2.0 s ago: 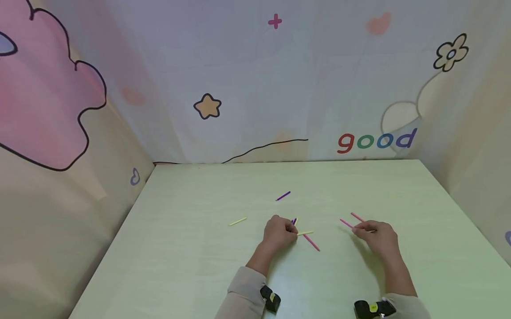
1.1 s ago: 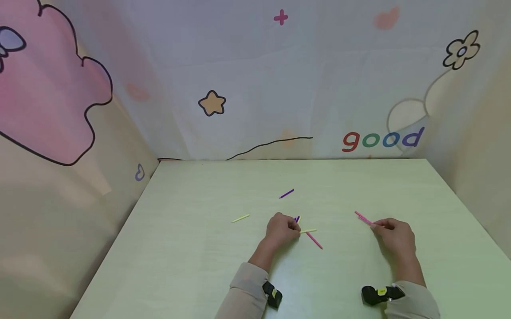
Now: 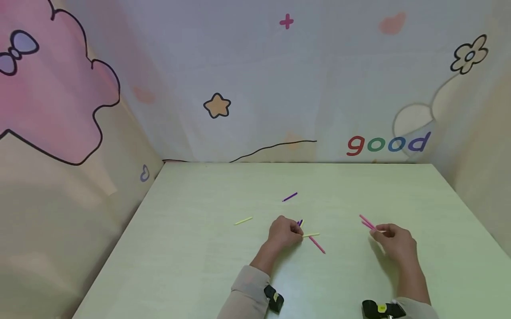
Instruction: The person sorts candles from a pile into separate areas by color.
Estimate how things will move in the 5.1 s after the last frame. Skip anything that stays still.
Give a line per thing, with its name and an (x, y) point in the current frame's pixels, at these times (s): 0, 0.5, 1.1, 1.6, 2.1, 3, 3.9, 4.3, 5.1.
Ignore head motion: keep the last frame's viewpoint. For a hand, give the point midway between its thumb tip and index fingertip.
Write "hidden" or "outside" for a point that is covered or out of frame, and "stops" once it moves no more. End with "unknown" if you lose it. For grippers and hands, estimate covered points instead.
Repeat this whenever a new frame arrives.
yellow candle: (311, 235) (311, 236) (311, 236) (310, 235) (311, 236) (311, 235) (311, 227) (309, 229) (291, 230)
left hand: (301, 231) (301, 231) (301, 231) (300, 231) (302, 232) (302, 232) (301, 222) (300, 223) (282, 226)
right hand: (369, 225) (356, 225) (339, 228) (324, 233) (318, 245) (321, 243) stops

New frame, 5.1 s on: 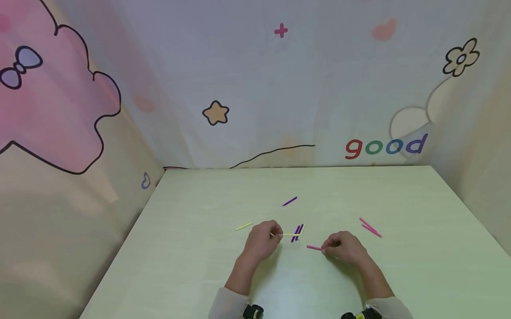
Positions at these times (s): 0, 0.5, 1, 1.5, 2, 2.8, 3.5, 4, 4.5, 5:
yellow candle: (291, 235) (275, 235) (258, 232) (246, 229) (243, 231) stops
left hand: (282, 230) (268, 231) (253, 228) (242, 227) (238, 228) (237, 229) (241, 227) (254, 227) (268, 229) (281, 228)

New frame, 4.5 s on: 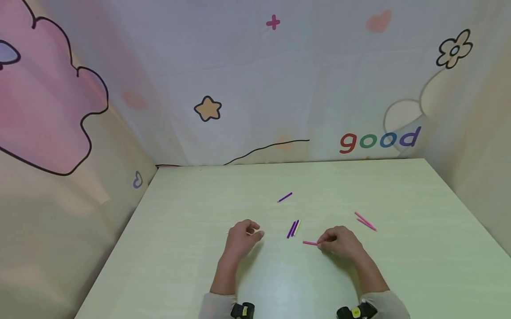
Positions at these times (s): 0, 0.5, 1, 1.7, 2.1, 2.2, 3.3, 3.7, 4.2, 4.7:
pink candle: (312, 243) (312, 243) (312, 244) (312, 243) (312, 244) (313, 243) (325, 236) (342, 232) (358, 232) (373, 231)
left hand: (263, 226) (276, 225) (286, 227) stops

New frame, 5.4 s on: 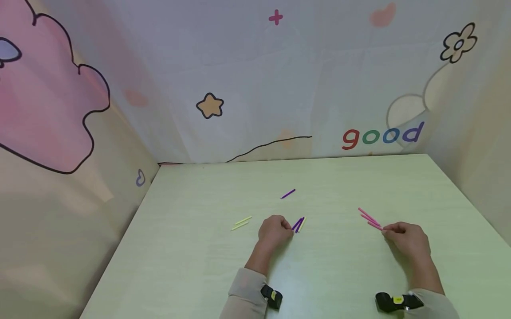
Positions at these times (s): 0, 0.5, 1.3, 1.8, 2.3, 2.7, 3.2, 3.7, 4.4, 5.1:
right hand: (380, 226) (380, 225) (366, 220) (347, 218) (333, 217) (324, 216) (312, 211) (306, 210) (307, 216) (310, 226)

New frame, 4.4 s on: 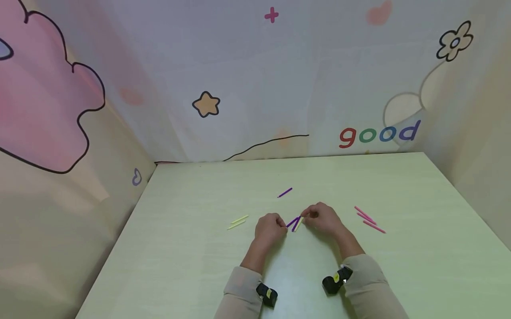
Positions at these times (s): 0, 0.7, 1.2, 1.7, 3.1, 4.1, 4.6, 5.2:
purple candle: (292, 222) (293, 222) (292, 220) (294, 221) (290, 199) (286, 196) stops
yellow candle: (299, 224) (297, 233) stops
left hand: (285, 224) (285, 224) (285, 221) (286, 222) (282, 200) (278, 197) (279, 198) (281, 208)
right hand: (303, 214) (306, 225) stops

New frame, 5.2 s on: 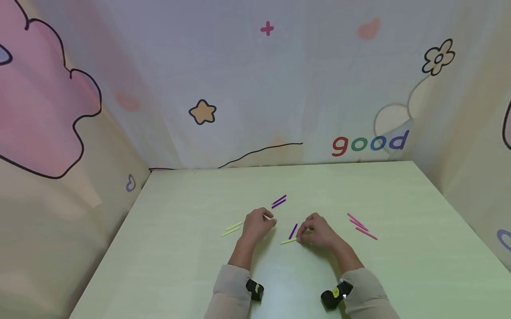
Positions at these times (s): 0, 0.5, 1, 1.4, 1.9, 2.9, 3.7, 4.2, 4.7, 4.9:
yellow candle: (289, 241) (289, 243) (289, 246) (288, 245) (289, 245) (289, 245) (290, 245) (290, 245) (278, 242) (269, 240)
left hand: (275, 215) (275, 220) (277, 231) (278, 234) (280, 237) (282, 240) (281, 240) (282, 239) (271, 238) (263, 236)
right hand: (299, 233) (299, 236) (299, 240) (298, 241) (299, 241) (299, 241) (299, 240) (302, 238) (305, 240) (306, 241)

